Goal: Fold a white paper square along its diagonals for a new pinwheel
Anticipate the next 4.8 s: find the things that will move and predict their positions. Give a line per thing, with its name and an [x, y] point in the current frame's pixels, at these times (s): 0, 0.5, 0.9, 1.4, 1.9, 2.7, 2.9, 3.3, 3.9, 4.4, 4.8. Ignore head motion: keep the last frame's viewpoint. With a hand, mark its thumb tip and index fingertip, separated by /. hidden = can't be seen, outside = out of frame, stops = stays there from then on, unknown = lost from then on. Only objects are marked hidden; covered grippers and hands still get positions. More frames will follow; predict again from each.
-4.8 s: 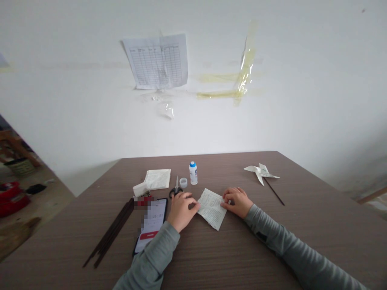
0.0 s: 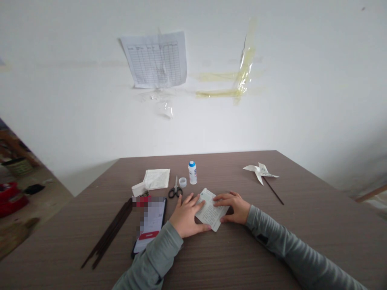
white printed paper square: [211, 210] [210, 205] [209, 202] stops
left hand: [210, 230]/[206, 203] [206, 212]/[206, 203] [207, 211]/[204, 206] [200, 204]/[202, 207] [197, 204]/[205, 198] [200, 204]/[205, 203] [200, 204]/[205, 204] [200, 204]/[204, 204] [198, 205]/[204, 203] [197, 205]/[203, 206] [202, 205]/[203, 207]
right hand: [218, 220]/[212, 209] [218, 222]/[211, 210] [216, 207]/[216, 210] [217, 200]/[220, 206] [218, 202]/[216, 200] [218, 200]/[214, 199] [217, 200]/[213, 199] stops

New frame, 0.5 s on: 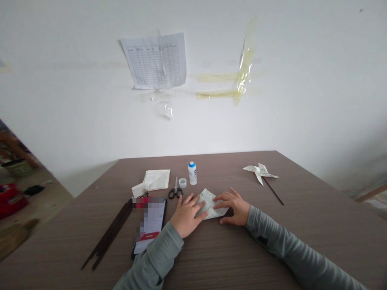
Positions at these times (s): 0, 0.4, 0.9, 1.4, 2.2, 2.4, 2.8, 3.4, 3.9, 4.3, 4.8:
left hand: [206, 213]/[206, 204] [207, 212]/[204, 206] [200, 205]/[202, 208] [197, 205]/[205, 199] [200, 205]/[205, 204] [200, 205]/[205, 205] [200, 205]/[204, 205] [198, 205]/[204, 204] [197, 206]/[203, 207] [202, 206]/[203, 208] [202, 206]/[210, 202]
right hand: [218, 223]/[211, 211] [216, 208]/[216, 211] [217, 201]/[220, 207] [218, 203]/[216, 201] [218, 201]/[214, 200] [217, 201]/[213, 200] stops

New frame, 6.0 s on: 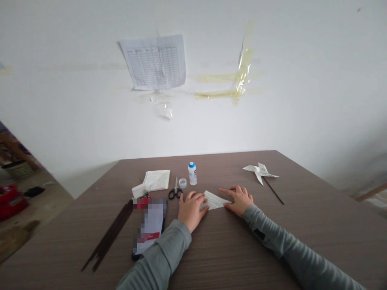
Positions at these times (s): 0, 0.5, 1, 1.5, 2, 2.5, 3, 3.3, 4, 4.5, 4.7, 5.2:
left hand: [205, 208]/[209, 204] [204, 208]/[209, 204] [206, 208]/[209, 204] [206, 209]/[209, 199] [197, 210]/[203, 206] [188, 212]/[197, 205] [195, 208]/[202, 199] [202, 210]/[208, 203] [204, 208]/[208, 201] [190, 210]/[198, 203] [187, 210]/[194, 203] [186, 210]/[195, 202]
right hand: [226, 204]/[219, 191] [235, 202]/[221, 188] [220, 201]/[214, 195] [214, 207]/[211, 196] [214, 208]/[212, 196] [215, 208]/[212, 196] [215, 208]/[211, 194] [215, 208]/[210, 198] [217, 209]/[211, 195] [229, 207]/[220, 195] [232, 206]/[222, 196] [234, 204]/[224, 196]

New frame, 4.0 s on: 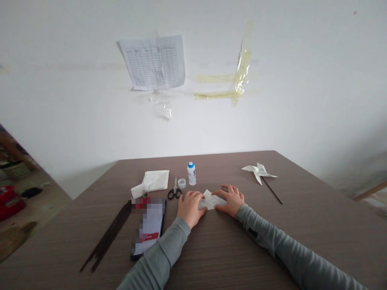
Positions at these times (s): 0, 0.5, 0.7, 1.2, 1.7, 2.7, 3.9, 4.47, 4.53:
left hand: [203, 208]/[207, 201] [189, 210]/[197, 203] [186, 210]/[193, 203] [185, 210]/[194, 202] [204, 206]/[207, 200] [196, 209]/[200, 200] [186, 209]/[194, 199] [191, 209]/[197, 202] [191, 209]/[197, 202]
right hand: [216, 209]/[210, 195] [228, 207]/[219, 195] [231, 206]/[221, 196] [233, 204]/[223, 196] [214, 205]/[211, 197] [223, 203]/[215, 193] [227, 197]/[218, 191] [222, 201]/[216, 195] [222, 201]/[216, 195]

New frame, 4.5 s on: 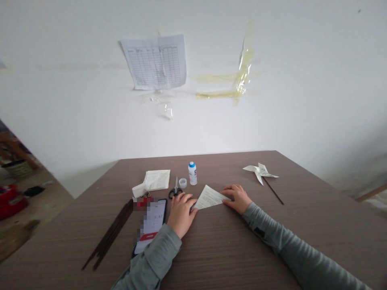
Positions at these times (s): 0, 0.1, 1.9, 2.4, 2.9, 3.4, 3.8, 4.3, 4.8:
white printed paper square: [209, 198] [209, 198] [212, 207] [213, 208] [213, 209] [212, 208] [212, 208] [211, 208] [208, 205]
left hand: [192, 208]/[198, 202] [192, 208]/[198, 202] [196, 209]/[197, 209] [195, 211]/[201, 196] [206, 212]/[208, 200] [204, 212]/[203, 198] [203, 212]/[200, 198] [202, 212]/[197, 197] [198, 209]/[196, 195]

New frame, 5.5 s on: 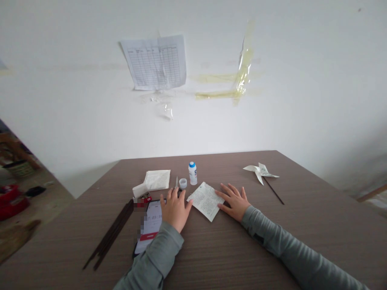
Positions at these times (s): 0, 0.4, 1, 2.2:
small black-handled scissors: [177, 186] [177, 186] [176, 190] [193, 192]
left hand: [186, 199]/[185, 192] [178, 197]/[177, 192] [168, 199]/[174, 199] [190, 202]/[196, 204]
right hand: [218, 205]/[212, 192] [218, 202]/[212, 190] [225, 196]/[219, 192] [223, 195]/[217, 192]

